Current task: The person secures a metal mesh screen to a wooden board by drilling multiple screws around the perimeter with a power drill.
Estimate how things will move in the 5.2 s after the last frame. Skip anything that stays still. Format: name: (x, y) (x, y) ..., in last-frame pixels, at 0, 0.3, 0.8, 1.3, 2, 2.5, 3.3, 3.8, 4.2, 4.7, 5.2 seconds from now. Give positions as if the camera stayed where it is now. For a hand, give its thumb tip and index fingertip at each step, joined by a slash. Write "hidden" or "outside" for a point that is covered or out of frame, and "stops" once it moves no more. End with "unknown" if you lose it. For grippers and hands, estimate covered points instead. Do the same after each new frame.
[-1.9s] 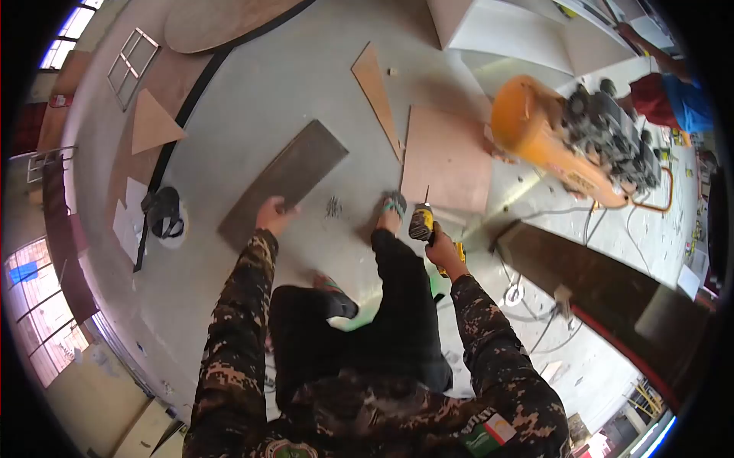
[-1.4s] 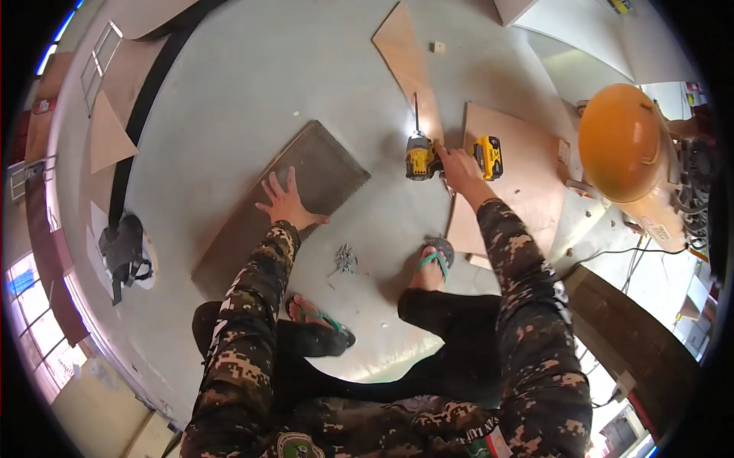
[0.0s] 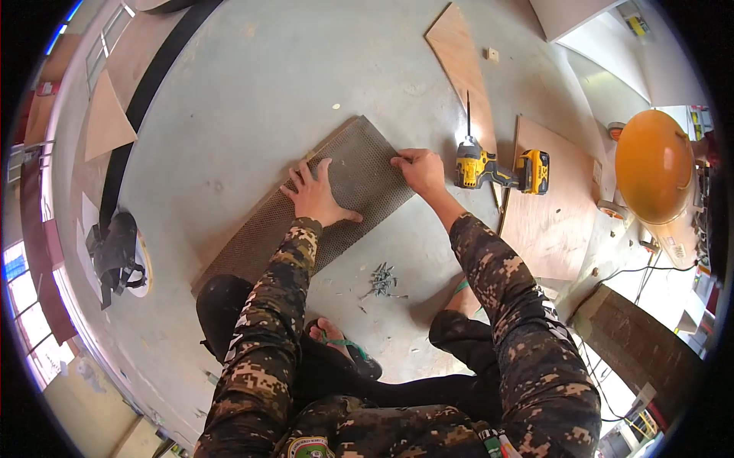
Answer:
right hand: (394, 160)/(398, 155) (394, 161)/(398, 155) (395, 162)/(397, 158) (425, 184)/(431, 177) (421, 189)/(422, 190) (421, 186)/(417, 190) stops

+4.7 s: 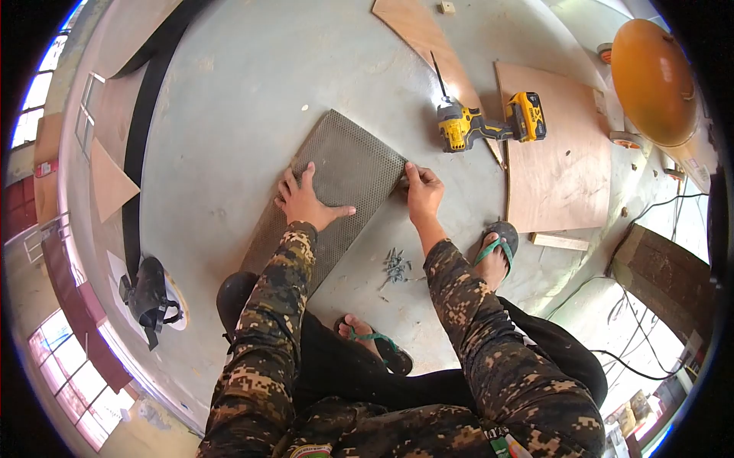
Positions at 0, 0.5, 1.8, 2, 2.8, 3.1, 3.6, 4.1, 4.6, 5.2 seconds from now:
rectangular metal mesh screen: (320, 203) (321, 202) (298, 204) (289, 203) (290, 208) (291, 214) (276, 224) (293, 198) (238, 188) (238, 188)
left hand: (350, 212)/(308, 164) (352, 211)/(309, 164) (351, 211)/(306, 163) (350, 210)/(306, 163) (342, 199)/(309, 164) (336, 191)/(312, 166) (332, 188)/(313, 166) (336, 190)/(312, 167) (385, 234)/(383, 222) (394, 257)/(396, 258)
right hand: (410, 163)/(406, 170) (410, 164)/(406, 172) (350, 179)/(334, 136) (351, 177)/(326, 130) (357, 178)/(322, 141) (357, 179)/(322, 141) (353, 177)/(320, 139) (360, 137)/(355, 117) (401, 124)/(404, 121) (492, 145)/(467, 105)

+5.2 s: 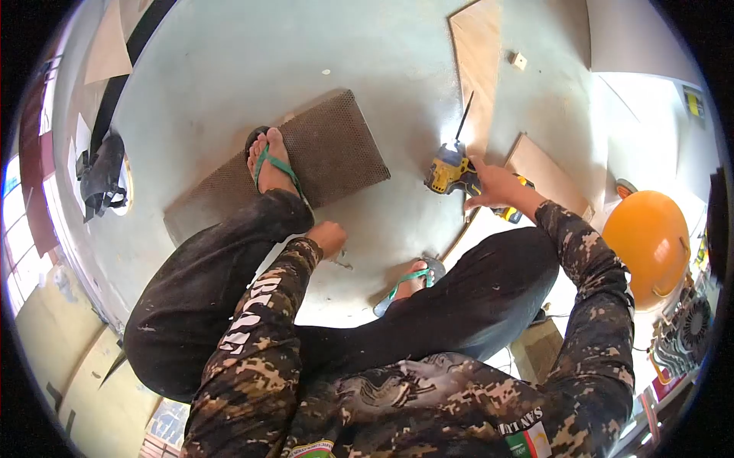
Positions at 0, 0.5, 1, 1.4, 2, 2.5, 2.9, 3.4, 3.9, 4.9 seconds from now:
yellow and black cordless drill: (464, 175) (464, 163) (363, 182) (336, 194) (336, 206) (342, 195) (330, 163) (332, 151) (325, 152) (324, 136)
small metal screw: hidden (375, 143) (356, 131) (341, 122) (311, 105) (322, 105) (343, 101) (347, 112) (345, 109) (349, 92)
left hand: (335, 241)/(337, 241) (376, 155)/(376, 149) (310, 111)/(317, 113) (290, 125)/(299, 124) (309, 98)/(315, 102) (320, 100)/(325, 106) (338, 106)/(346, 114) (342, 115)/(351, 123) (338, 114)/(348, 122) (329, 117)/(332, 127)
right hand: (469, 203)/(472, 155) (466, 181)/(467, 137) (347, 199)/(355, 168) (319, 214)/(332, 174) (321, 223)/(345, 179) (322, 214)/(347, 176) (317, 183)/(343, 156) (325, 172)/(345, 151) (322, 172)/(341, 153) (327, 164)/(345, 151)

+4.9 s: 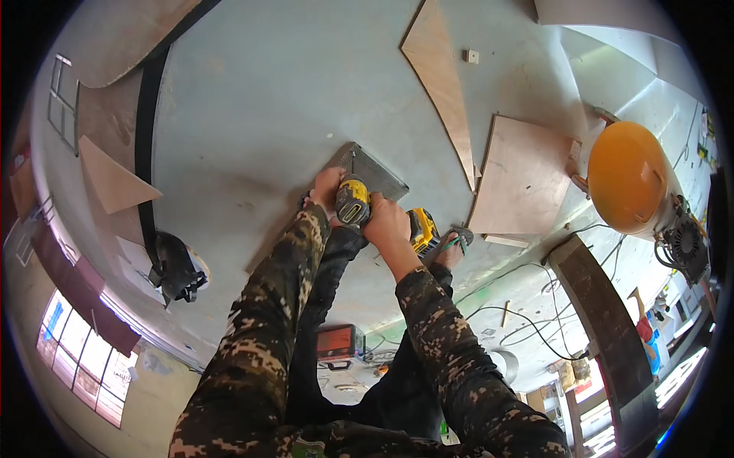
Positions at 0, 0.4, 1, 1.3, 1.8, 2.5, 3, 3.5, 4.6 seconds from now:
yellow and black cordless drill: (359, 205) (360, 197) (360, 193) (359, 190) (358, 193) (358, 192) (360, 184) (385, 208) (454, 254)
left hand: (347, 169)/(352, 172) (367, 186)/(349, 170) (361, 184)/(347, 172) (360, 183)/(346, 173) (357, 185)/(345, 173) (356, 182)/(343, 172) (357, 175)/(346, 168) (330, 201)/(343, 204) (387, 239)/(386, 237)
right hand: (368, 218)/(375, 204) (360, 213)/(374, 203) (366, 211)/(375, 199) (365, 210)/(375, 198) (369, 210)/(375, 200) (365, 205)/(375, 196) (373, 199)/(375, 191) (396, 219)/(395, 205) (450, 270)/(450, 247)

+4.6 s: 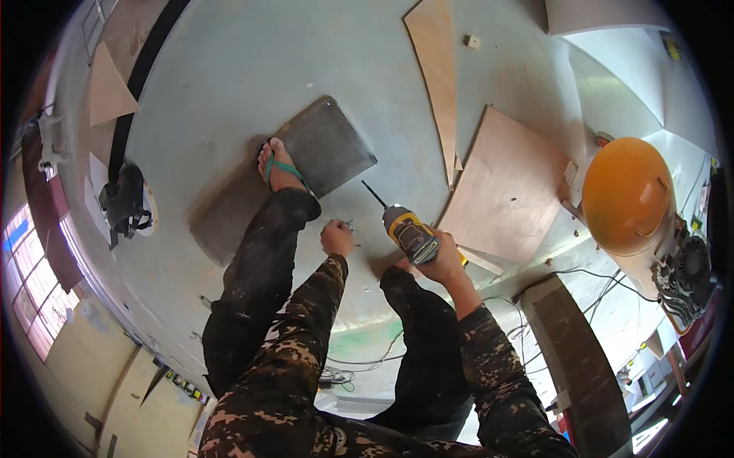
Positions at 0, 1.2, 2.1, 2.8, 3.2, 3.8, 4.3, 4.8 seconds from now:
yellow and black cordless drill: (415, 238) (358, 267) (330, 391) (193, 380) (186, 363) (182, 351) (195, 330) (226, 315)
rectangular metal mesh screen: (291, 171) (291, 171) (291, 171) (291, 171) (291, 171) (291, 171) (291, 171) (294, 187)
small metal screw: hidden hidden (236, 335) (143, 318) (135, 299) (133, 282) (147, 255) (173, 214)
left hand: (343, 222)/(343, 221) (261, 178)/(273, 184) (224, 330)/(233, 331) (140, 318)/(142, 313) (134, 303)/(138, 297) (133, 287)/(138, 284) (177, 268)/(181, 266) (207, 242)/(194, 221)
right hand: (406, 257)/(412, 230) (346, 288)/(343, 264) (322, 399)/(313, 386) (193, 385)/(178, 362) (187, 370)/(174, 347) (182, 349)/(171, 332) (188, 326)/(188, 312) (220, 303)/(219, 292)

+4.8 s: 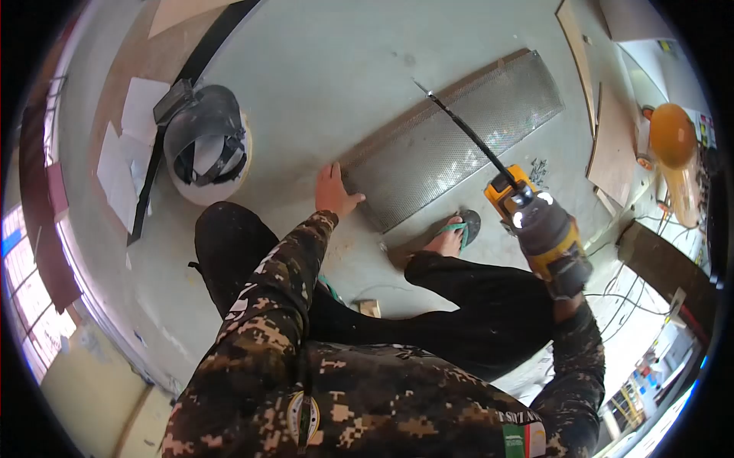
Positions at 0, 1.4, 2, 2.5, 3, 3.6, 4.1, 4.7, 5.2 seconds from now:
yellow and black cordless drill: (542, 235) (529, 287) (511, 286) (439, 228) (419, 215) (412, 219) stops
rectangular metal mesh screen: (459, 140) (455, 145) (449, 148) (446, 148) (443, 149) (437, 152) (434, 153) (428, 154) (425, 154)
small metal screw: (421, 87) (469, 94) (418, 96) (334, 167) (352, 180) (349, 187) stops
left hand: (361, 196)/(337, 164) (369, 205)/(349, 175) (370, 203)/(347, 177) (370, 204)/(340, 184) (371, 206)/(353, 198) stops
right hand: (516, 226)/(520, 205) (499, 279)/(508, 265) (477, 277)/(492, 252) (429, 243)/(432, 227) (418, 231)/(417, 214) (413, 235)/(410, 217) stops

